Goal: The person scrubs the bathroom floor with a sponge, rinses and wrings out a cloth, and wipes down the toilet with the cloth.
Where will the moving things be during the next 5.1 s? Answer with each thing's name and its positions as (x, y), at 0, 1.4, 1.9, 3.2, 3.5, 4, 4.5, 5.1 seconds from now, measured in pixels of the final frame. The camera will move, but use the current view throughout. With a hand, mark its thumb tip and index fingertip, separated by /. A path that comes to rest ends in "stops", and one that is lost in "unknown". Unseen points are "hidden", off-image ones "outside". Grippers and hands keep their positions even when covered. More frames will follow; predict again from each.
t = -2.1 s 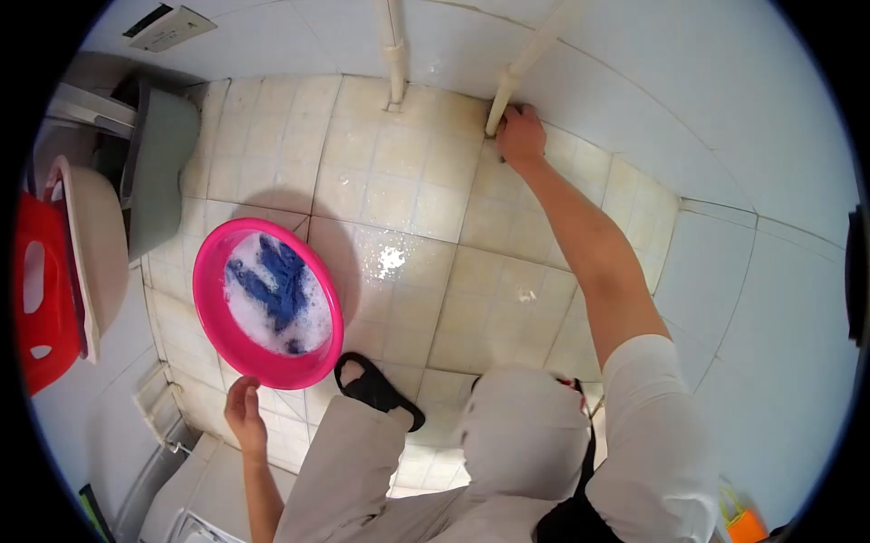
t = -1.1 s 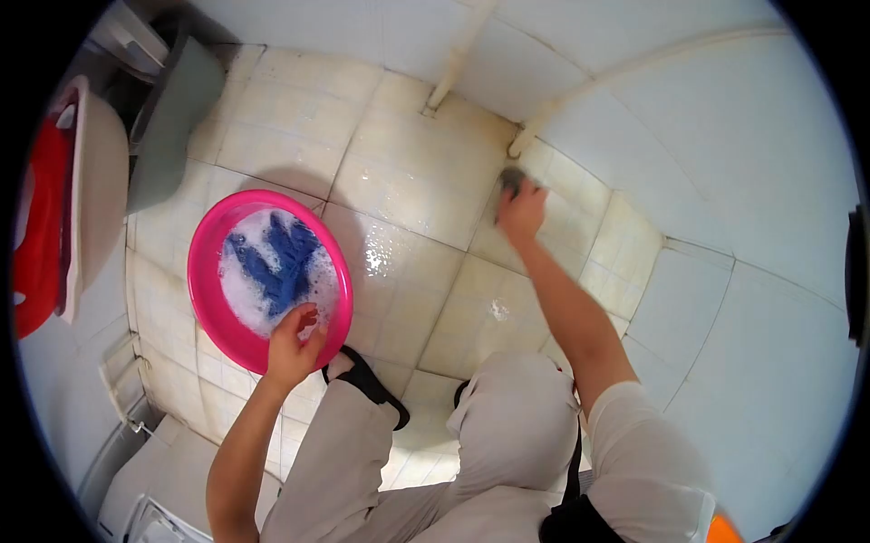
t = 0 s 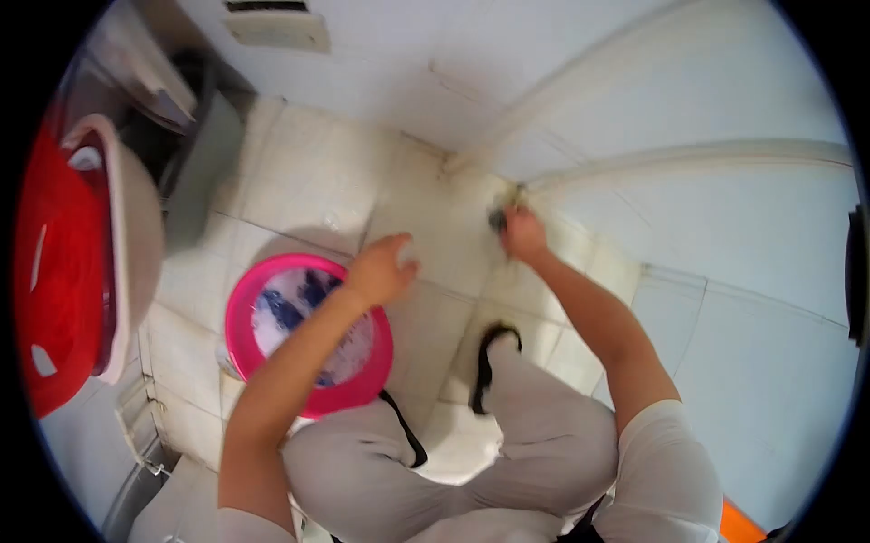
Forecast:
steel wool scourer with green sponge pad: (499, 219) (515, 189) (481, 237) (374, 154) (291, 123) (310, 133) (406, 219) (429, 234)
left hand: (417, 268)/(411, 241) (396, 240)/(387, 227) (377, 238)/(367, 220) (275, 368)/(257, 351) (298, 408)/(283, 399) (301, 408)/(292, 400) stops
right hand: (508, 229)/(508, 216) (517, 206)/(518, 187) (482, 261)/(480, 237) (370, 205)/(369, 159) (285, 169)/(291, 119) (301, 182)/(308, 131) (414, 273)/(393, 227) (427, 274)/(407, 239)

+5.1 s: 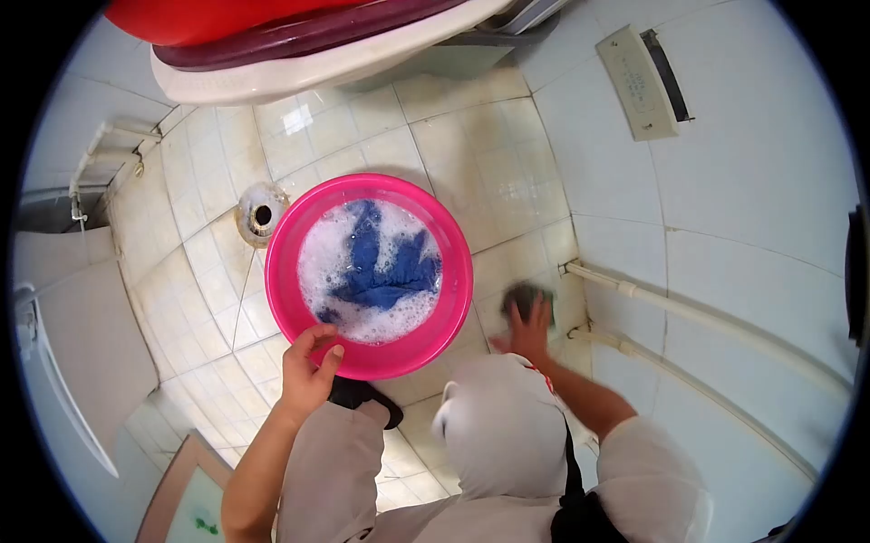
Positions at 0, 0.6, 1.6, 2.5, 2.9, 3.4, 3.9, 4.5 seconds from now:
pink basin with soaking blue cloth: (368, 276) (368, 276) (368, 276) (398, 270) (482, 303) (514, 356) (528, 376) (526, 363)
steel wool scourer with green sponge pad: (527, 303) (508, 306) (472, 190) (514, 452) (507, 444) (529, 457) (519, 466) (522, 465)
left hand: (337, 348)/(331, 329) (337, 347)/(332, 331) (251, 328)/(240, 303) (318, 278)/(319, 264) (409, 307)/(412, 292) (474, 352)/(476, 335) (503, 361)/(496, 351) (509, 346)/(501, 345)
right hand: (494, 325)/(511, 291) (483, 328)/(485, 300) (455, 228)/(454, 196) (507, 439)/(514, 447) (481, 442)/(498, 438) (513, 449)/(524, 449) (502, 459)/(516, 460) (514, 454)/(524, 457)

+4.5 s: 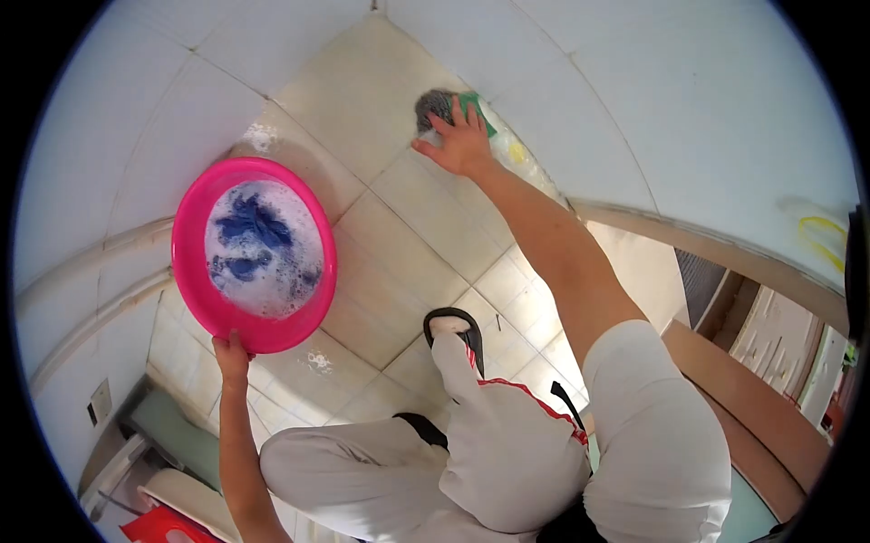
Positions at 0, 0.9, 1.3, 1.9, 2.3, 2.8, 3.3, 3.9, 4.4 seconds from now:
steel wool scourer with green sponge pad: (450, 113) (560, 241) (564, 282) (596, 268) (578, 234) (499, 212) (500, 254) (494, 242) (416, 216)
left hand: (232, 326)/(237, 332) (231, 325)/(231, 331) (236, 326)/(238, 333) (229, 324)/(231, 327) (228, 322)/(229, 324) (229, 323)/(232, 325) (230, 325)/(234, 326) (234, 325)/(237, 330) (229, 312)/(225, 307)
right hand: (419, 149)/(434, 114) (512, 241)/(548, 231) (521, 294)/(553, 278) (559, 276)/(584, 262) (535, 240)/(573, 228) (464, 249)/(491, 219) (460, 286)/(482, 260) (445, 270)/(479, 243) (396, 263)/(407, 223)

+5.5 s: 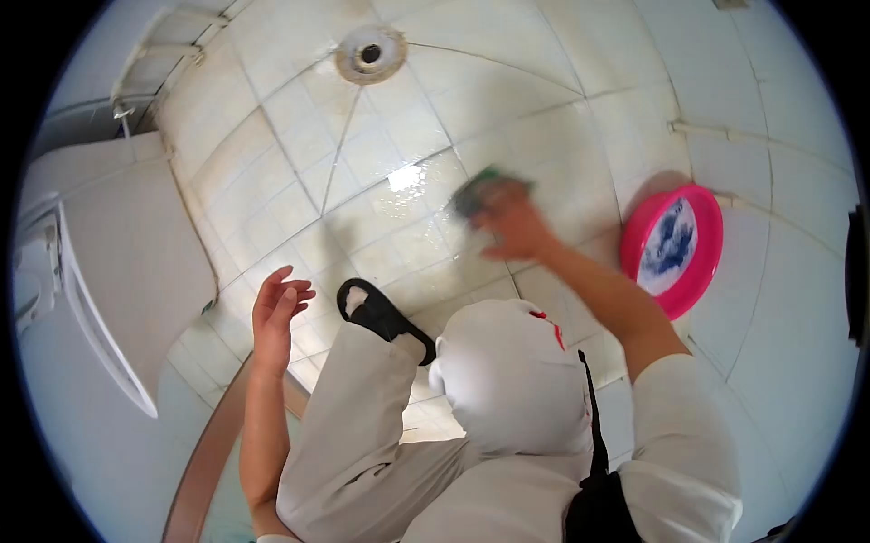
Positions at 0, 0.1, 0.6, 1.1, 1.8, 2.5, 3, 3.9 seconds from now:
steel wool scourer with green sponge pad: (487, 193) (573, 116) (509, 66) (500, 96) (559, 187) (421, 162) (392, 123) (640, 201)
left hand: (292, 287)/(294, 269) (278, 300)/(281, 284) (258, 316)/(264, 303) (253, 305)/(264, 292) (284, 285)/(299, 277) (298, 264)/(307, 252) (276, 269)/(290, 260) (363, 187)/(369, 182)
right hand: (489, 255)/(479, 220) (536, 148)/(559, 122) (476, 107)/(495, 76) (477, 144)/(489, 112) (516, 223)/(546, 199) (429, 218)/(415, 190) (399, 180)/(387, 155) (627, 224)/(635, 214)

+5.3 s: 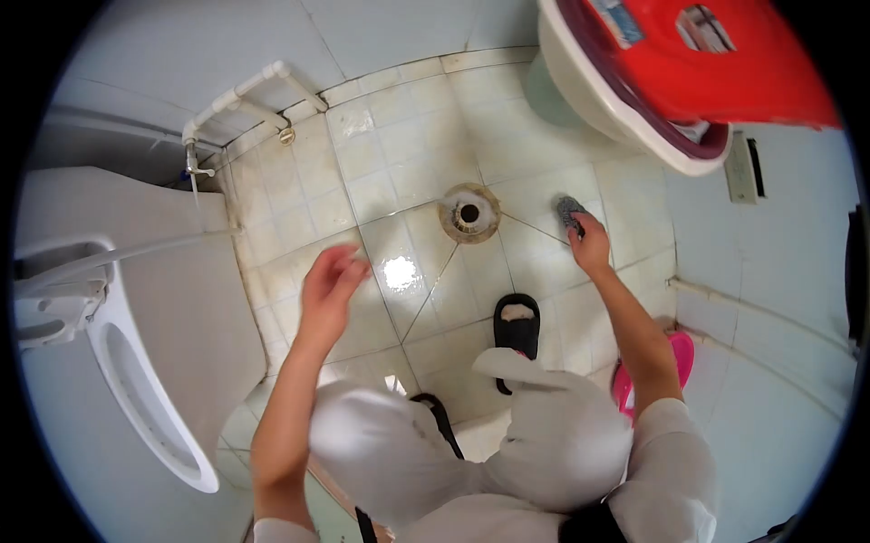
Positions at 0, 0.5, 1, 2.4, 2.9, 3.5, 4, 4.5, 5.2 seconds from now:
steel wool scourer with green sponge pad: (571, 214) (463, 270) (425, 176) (416, 74) (347, 96) (333, 149) (310, 208) (319, 208) (319, 208)
small round drain cover: (287, 136) (287, 136) (287, 136) (287, 136) (287, 136) (287, 136) (287, 136) (305, 177) (478, 211)
left hand: (356, 265)/(358, 249) (274, 324)/(274, 314) (287, 330)/(285, 317) (285, 437)/(288, 423) (276, 438)/(277, 426) (287, 504)/(287, 483) (308, 535)/(309, 516) outside/(319, 526) (320, 528)/(319, 512)
right hand: (567, 226)/(575, 207) (465, 308)/(454, 281) (426, 210)/(414, 175) (381, 107)/(406, 69) (311, 135)/(331, 98) (317, 197)/(315, 157) (314, 250)/(299, 226) (298, 189)/(287, 183) (470, 212)/(472, 208)

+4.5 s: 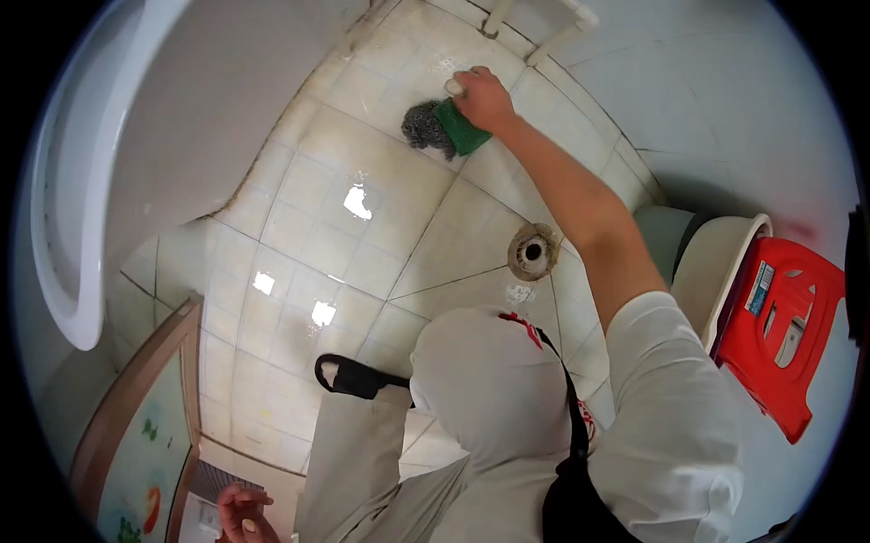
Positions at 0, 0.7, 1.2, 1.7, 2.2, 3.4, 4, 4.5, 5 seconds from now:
steel wool scourer with green sponge pad: (444, 128) (444, 128) (444, 128) (444, 128) (474, 47) (389, 101) (377, 52) (278, 143) (260, 202)
small round drain cover: (454, 86) (536, 255) (533, 252) (525, 152) hidden (533, 121) stops
left hand: (246, 522)/(233, 485) (246, 497)/(231, 461) (249, 491)/(232, 453) (254, 504)/(238, 467) (250, 494)/(241, 466) (212, 506)/(203, 477) (231, 522)/(221, 497) (228, 541)/(219, 507) outside/(227, 518)
right hand: (459, 95)/(456, 78) (539, 255)/(540, 252) (541, 251)/(545, 253) (535, 153)/(536, 157) (458, 44)/(465, 33) (369, 117)/(366, 99) (359, 62)/(369, 49) (272, 156)/(274, 145) (260, 209)/(257, 200)

